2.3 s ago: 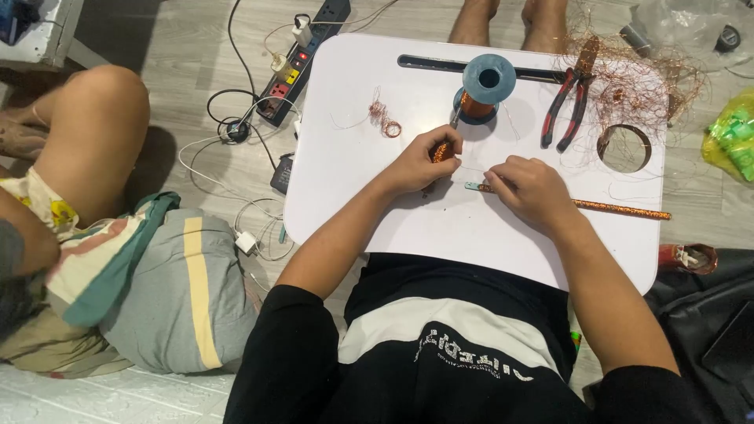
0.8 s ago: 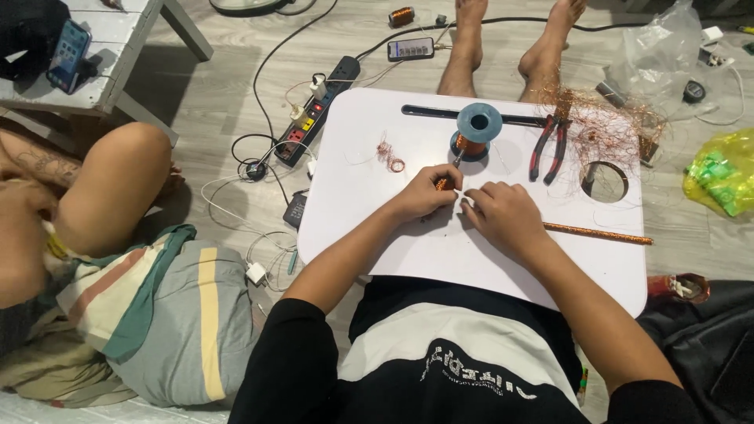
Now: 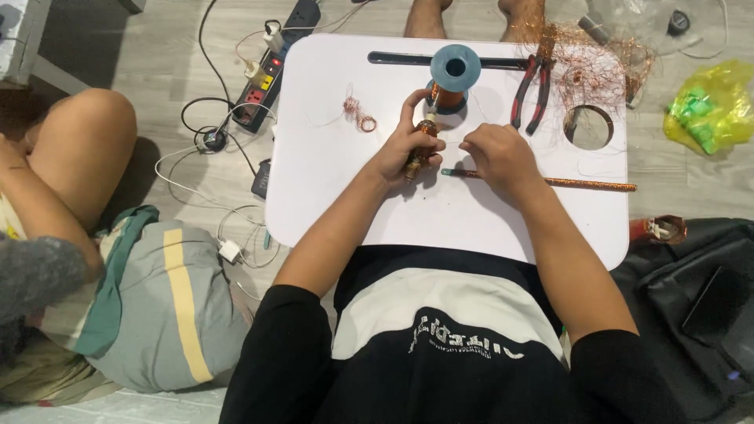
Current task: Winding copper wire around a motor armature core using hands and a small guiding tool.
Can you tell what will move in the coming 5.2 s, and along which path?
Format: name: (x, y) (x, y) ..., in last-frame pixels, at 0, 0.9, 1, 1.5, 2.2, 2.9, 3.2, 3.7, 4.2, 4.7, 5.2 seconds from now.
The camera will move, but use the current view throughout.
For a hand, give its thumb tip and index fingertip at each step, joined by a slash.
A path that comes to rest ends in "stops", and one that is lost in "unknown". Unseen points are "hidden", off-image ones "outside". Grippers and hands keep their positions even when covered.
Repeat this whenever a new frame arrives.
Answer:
copper-wound motor armature: (422, 140) (429, 143) (429, 142) (428, 142) (428, 146) (435, 148) (438, 156) (432, 155) (431, 149) stops
wire-wrapped hacksaw blade with teal tip: (540, 180) (542, 187) (542, 182) (543, 184) (552, 190) (549, 194) (550, 195) (544, 192) stops
left hand: (437, 141)/(427, 88) (446, 144)/(449, 122) (446, 144)/(447, 124) (447, 149)/(447, 133) (450, 153)/(450, 135) (439, 158)/(461, 139) (444, 163)/(461, 148) (452, 167)/(463, 140) (450, 158)/(424, 106) (434, 126)/(434, 107) (445, 133)/(448, 122)
right hand: (462, 139)/(467, 148) (481, 188)/(485, 176) (486, 185)/(488, 177) (483, 170)/(483, 163) (477, 163)/(482, 158) (479, 169)/(478, 160) (477, 169)/(477, 160) (450, 178)/(456, 164) (455, 169)/(453, 173) (455, 157)/(452, 162) (450, 158)/(450, 167)

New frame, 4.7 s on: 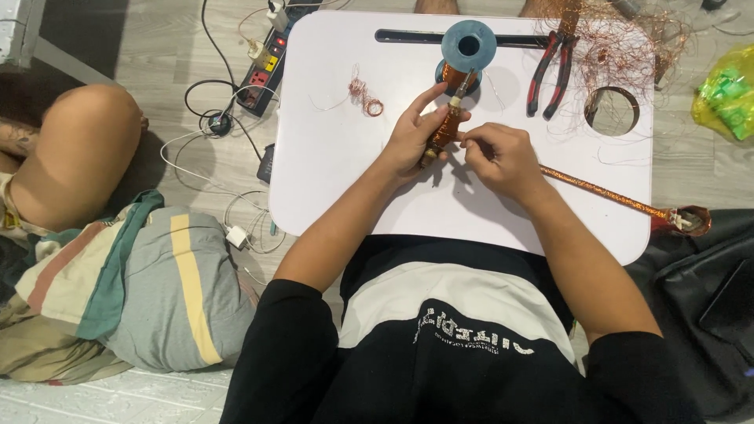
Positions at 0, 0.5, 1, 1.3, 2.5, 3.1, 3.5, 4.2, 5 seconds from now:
left hand: (443, 105)/(443, 84) (455, 113)/(458, 101) (451, 109)/(461, 104) (464, 129)/(464, 104) (449, 103)/(460, 97) (439, 99)/(456, 121) (442, 102)/(453, 115) (449, 105)/(455, 109) (452, 105)/(458, 109)
right hand: (466, 139)/(462, 144) (460, 141)/(460, 150) (461, 138)/(459, 144) (462, 138)/(458, 144) (457, 131)/(459, 138) (450, 136)/(455, 131) (456, 131)/(457, 125) (458, 127)/(462, 124) (457, 135)/(458, 125)

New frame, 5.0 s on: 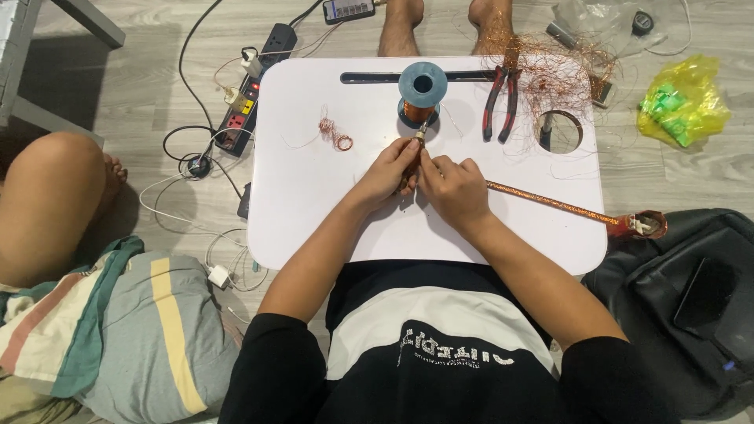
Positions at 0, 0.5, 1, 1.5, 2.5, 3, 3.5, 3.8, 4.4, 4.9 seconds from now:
left hand: (416, 140)/(423, 144) (426, 154)/(424, 147) (428, 163)/(428, 151) (423, 151)/(429, 148) (417, 148)/(425, 141) (419, 150)/(426, 141) (422, 152)/(429, 144) (426, 154)/(432, 146) (419, 149)/(426, 143) (418, 151)/(424, 141)

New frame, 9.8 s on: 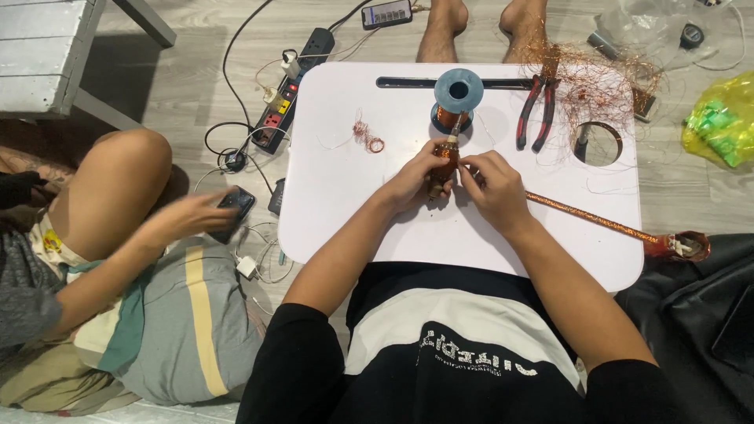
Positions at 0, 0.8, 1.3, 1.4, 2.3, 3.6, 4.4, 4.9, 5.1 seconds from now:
left hand: (448, 156)/(455, 141) (453, 162)/(461, 145) (458, 163)/(464, 146) (456, 161)/(461, 145) (455, 159)/(459, 142) (447, 169)/(447, 150) (439, 183)/(437, 154) (440, 179)/(435, 137) (439, 184)/(438, 142)
right hand: (462, 165)/(461, 162) (461, 167)/(463, 164) (463, 173)/(467, 162) (465, 169)/(466, 161) (462, 167)/(462, 160) (486, 165)/(490, 165) (488, 164)/(491, 165) (481, 186)/(488, 181) (481, 185)/(489, 182)

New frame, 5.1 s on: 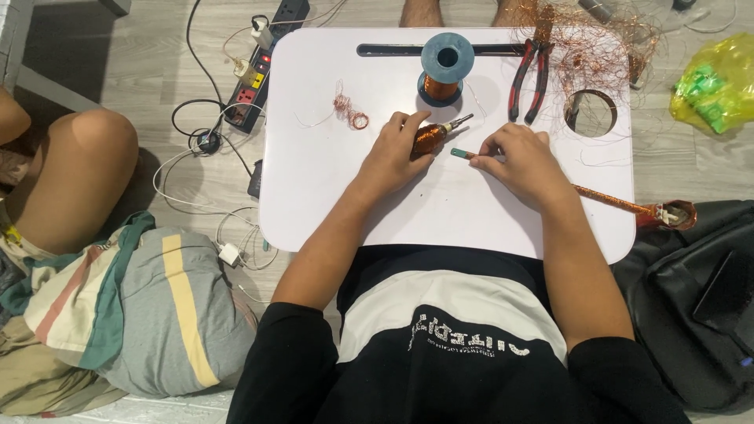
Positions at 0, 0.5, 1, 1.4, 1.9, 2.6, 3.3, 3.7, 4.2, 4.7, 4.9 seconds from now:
wire-wrapped hacksaw blade with teal tip: (551, 183) (563, 182) (560, 154) (566, 145) (524, 147) (466, 114) (449, 103) (439, 103) (440, 100) (436, 100) (430, 96)
left hand: (429, 159)/(427, 113) (448, 156)/(445, 116) (469, 149)/(468, 121) (483, 135)/(487, 126) (455, 118)/(459, 107) (389, 81)/(397, 77) (369, 75)/(376, 69) (386, 82)/(387, 66) (377, 78)/(377, 64) (370, 75)/(370, 62) (364, 73)/(361, 55)
right hand: (474, 159)/(483, 156) (500, 147)/(499, 141) (497, 140)/(490, 133) (489, 128)/(487, 95) (476, 125)/(480, 111) (492, 129)/(503, 122) (549, 146)/(557, 123) (534, 141)/(539, 122) (537, 132)/(547, 124) (557, 122)/(553, 122) (558, 122)/(564, 122)

